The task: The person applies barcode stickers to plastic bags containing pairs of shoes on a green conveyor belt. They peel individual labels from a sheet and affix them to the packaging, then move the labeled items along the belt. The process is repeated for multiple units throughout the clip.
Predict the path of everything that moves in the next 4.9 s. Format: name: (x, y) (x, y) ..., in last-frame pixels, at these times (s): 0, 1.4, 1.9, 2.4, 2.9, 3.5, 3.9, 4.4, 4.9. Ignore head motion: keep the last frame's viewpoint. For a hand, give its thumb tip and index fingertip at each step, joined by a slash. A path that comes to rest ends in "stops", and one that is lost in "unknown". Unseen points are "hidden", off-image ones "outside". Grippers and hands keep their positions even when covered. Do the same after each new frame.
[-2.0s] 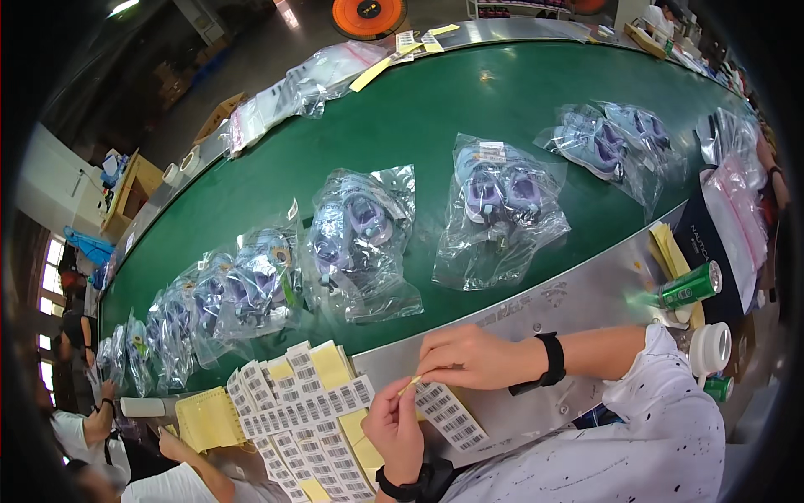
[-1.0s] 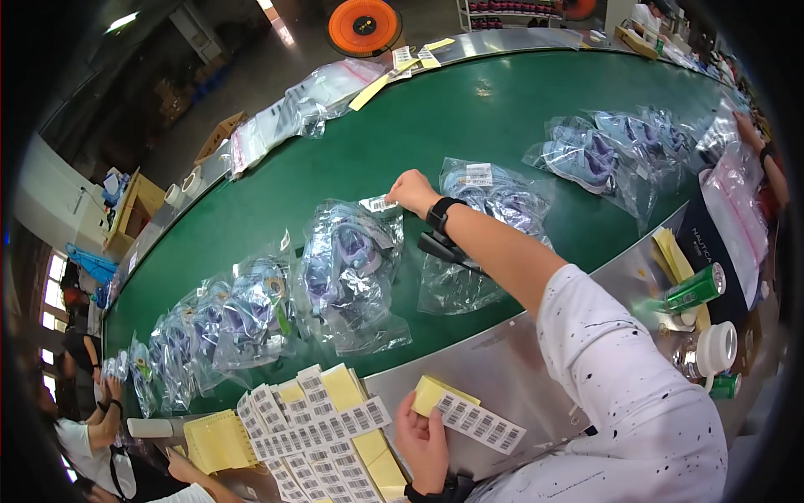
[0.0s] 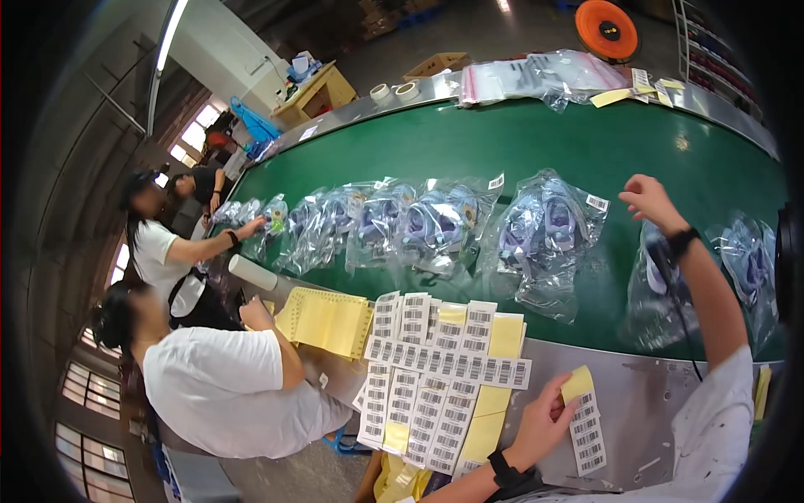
barcode label strip with yellow backing: (584, 421) (580, 418) (577, 422) (577, 418) (577, 416) (574, 413) (565, 416) (564, 416) (578, 392)
bagged pair of blue shoes: (744, 264) (744, 264) (744, 264) (744, 264) (744, 264) (744, 264) (744, 264) (744, 264) (667, 251)
white barcode sticker: hidden (580, 391) (576, 395) (572, 390) (577, 387) (702, 197) (641, 195) (672, 211) (672, 211)
left hand: (572, 404)/(566, 376) (559, 395)/(561, 380) (557, 398)/(558, 386) (558, 402)/(556, 377) (567, 405)/(565, 378) (556, 396)/(548, 371) (548, 400)/(544, 377) (546, 396)/(545, 370) (557, 394)/(541, 359)
right hand: (625, 201)/(630, 198) (604, 384)/(602, 377) (595, 387)/(597, 383) (592, 390)/(596, 388) (595, 387)/(596, 379) (633, 199)/(635, 204) (603, 198)/(607, 201) (642, 195)/(645, 193) (682, 252)/(695, 240)

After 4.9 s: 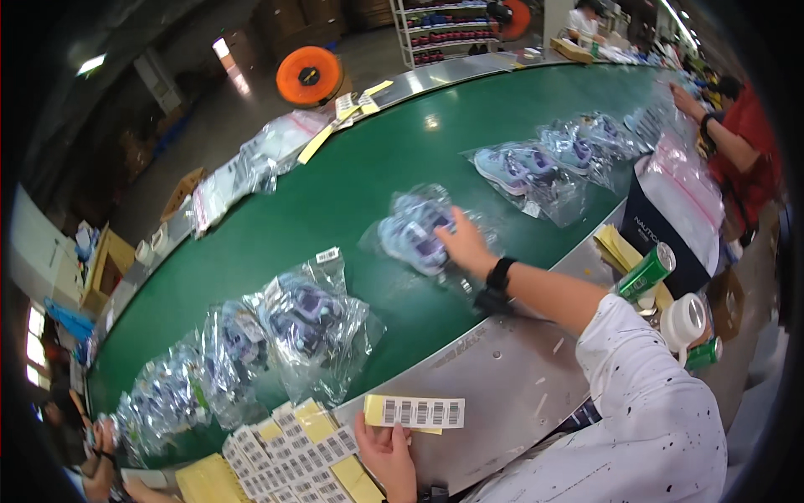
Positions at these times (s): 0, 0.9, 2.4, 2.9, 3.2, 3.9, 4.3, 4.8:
barcode label strip with yellow backing: (415, 412) (422, 429) (432, 416) (430, 416) (431, 416) (433, 418) (438, 414) (429, 418)
bagged pair of blue shoes: (425, 236) (345, 291) stops
bagged pair of blue shoes: (525, 174) (525, 174) (525, 174) (525, 174) (525, 174) (525, 174) (483, 198) (414, 246)
white barcode sticker: hidden (407, 408) (399, 202) (381, 212) (379, 230) (369, 247) (371, 246) hidden
left hand: (396, 428)/(361, 413) (391, 424)/(383, 413) (408, 419)/(387, 404) (408, 417)/(388, 403) (408, 417)/(389, 402) (410, 416)/(391, 402) (416, 414)/(393, 398) (409, 419)/(391, 407)
right hand: (433, 230)/(443, 209) (409, 404)/(402, 400) (404, 216)/(406, 202) (387, 211)/(393, 212) (382, 225)/(392, 225) (381, 245)/(385, 242) (487, 178)/(491, 158) (406, 333)/(400, 312)

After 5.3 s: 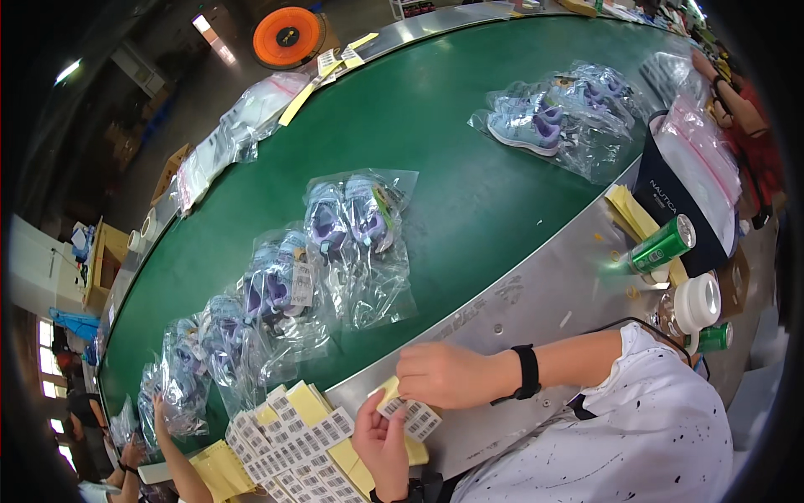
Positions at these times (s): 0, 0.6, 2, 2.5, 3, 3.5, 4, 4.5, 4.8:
barcode label strip with yellow backing: (410, 415) (432, 404) (435, 400) (437, 396) (442, 401) (457, 407) stops
bagged pair of blue shoes: (530, 126) (530, 126) (454, 160) (407, 221) (407, 221) (407, 221) (393, 227) stops
white barcode sticker: (393, 406) (392, 177) (379, 196) hidden hidden hidden hidden hidden hidden
white barcode sticker: hidden hidden hidden (432, 388) (446, 384) (474, 119) (441, 140) (421, 168) (417, 178)
left hand: (399, 410)/(385, 394) (402, 403)/(382, 387) (410, 398)/(388, 382) (415, 399)/(406, 387) (421, 398)/(412, 384) stops
right hand: (413, 399)/(416, 393) (400, 171)/(407, 172) (482, 169)/(484, 152) (437, 382)/(432, 374) (441, 380)/(439, 377) (460, 153)/(465, 137) (441, 174)/(443, 151) (422, 165)/(425, 167) (419, 177)/(421, 180)

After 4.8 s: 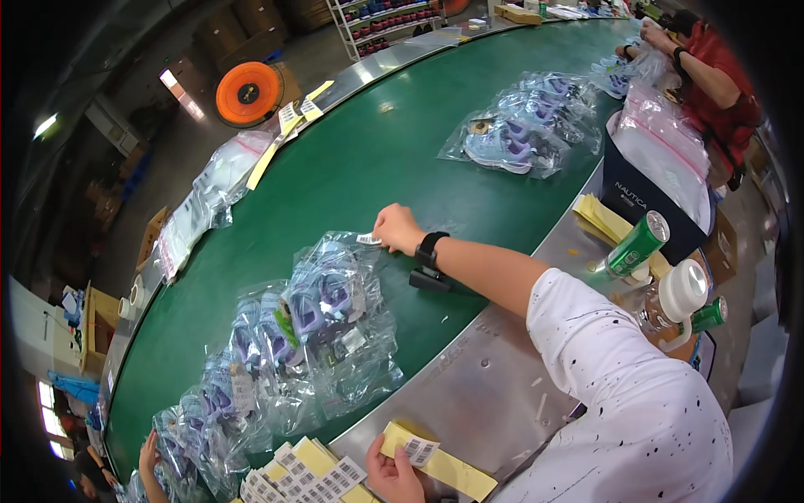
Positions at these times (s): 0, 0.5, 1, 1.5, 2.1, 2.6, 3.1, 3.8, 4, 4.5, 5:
barcode label strip with yellow backing: (437, 462) (429, 456) (409, 450) (387, 442) (423, 475) (431, 480) (437, 466) stops
bagged pair of blue shoes: (500, 143) (500, 143) (451, 183) (320, 305) stops
bagged pair of blue shoes: (533, 112) (533, 112) (533, 112) (533, 112) (533, 112) (533, 112) (533, 112) (533, 112) (533, 112) (533, 112) (498, 132)
white barcode sticker: hidden hidden hidden hidden (394, 458) (401, 451) (401, 329) (401, 215) (396, 220) (383, 235) (393, 232)
left hand: (401, 449)/(386, 436) (397, 451)/(382, 440) (397, 449)/(380, 438) (382, 465)/(372, 452) (391, 466)/(384, 453) (396, 459)/(391, 451) (402, 455)/(378, 438) (394, 453)/(382, 439) (394, 452)/(381, 437) (395, 451)/(381, 437) (402, 447)/(386, 432)
right hand: (376, 232)/(378, 235) (440, 190)/(446, 186) (431, 230)/(418, 224) (404, 454)/(414, 446) (402, 454)/(407, 447) (412, 448)/(417, 441) (429, 417)/(432, 416) (413, 208)/(421, 211) (407, 214)/(415, 218) (395, 239)/(405, 229) (505, 163)/(502, 161)

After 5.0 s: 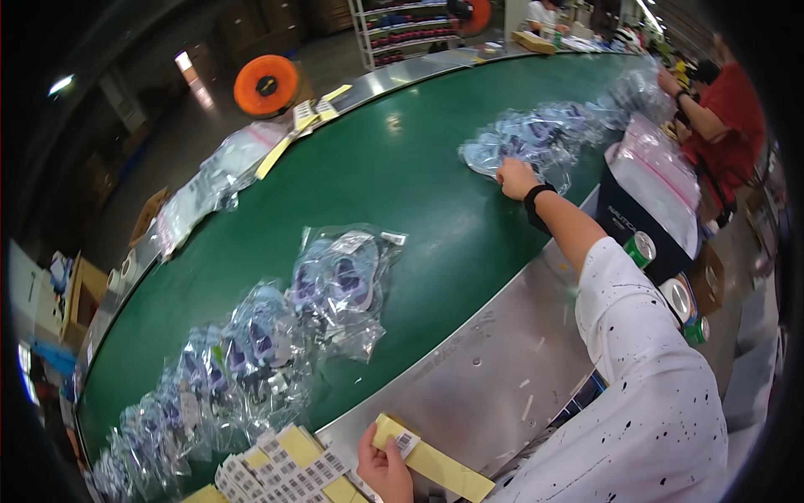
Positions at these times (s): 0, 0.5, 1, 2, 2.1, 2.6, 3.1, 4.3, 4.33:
barcode label strip with yellow backing: (431, 460) (430, 463) (421, 462) (415, 468) (407, 469) stops
bagged pair of blue shoes: (502, 153) (386, 248) stops
white barcode sticker: (404, 441) (399, 453) (393, 443) (353, 471) (350, 477) (342, 482) (337, 484) (368, 458) (371, 455)
right hand: (506, 182)/(503, 181) (407, 420)/(414, 412) (406, 433)/(404, 427) (406, 425)/(401, 423) (406, 425)/(400, 422) (406, 424)/(398, 423) (410, 418)/(399, 416) (400, 445)/(398, 440) (401, 448)/(400, 443)

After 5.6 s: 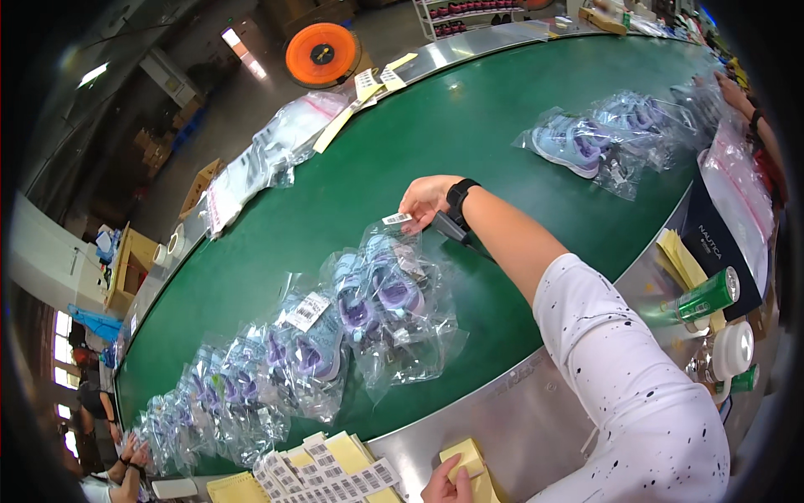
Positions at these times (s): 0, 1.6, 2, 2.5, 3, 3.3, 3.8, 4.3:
barcode label strip with yellow backing: (469, 469) outside hidden hidden hidden hidden hidden hidden
long barcode label strip: (345, 487) (345, 487) (345, 487) (345, 487) (331, 482) (324, 495) (509, 495) (523, 414)
white barcode sticker: (397, 219) (339, 384) stops
left hand: (462, 473)/(456, 459) outside outside outside (308, 502)/(305, 493) outside outside outside
right hand: (399, 213)/(400, 218) (552, 409)/(546, 409) (554, 406)/(549, 407) (556, 410)/(554, 410) (552, 415)/(551, 415) (553, 416)/(552, 416) outside/(486, 494) (523, 425)/(514, 417)

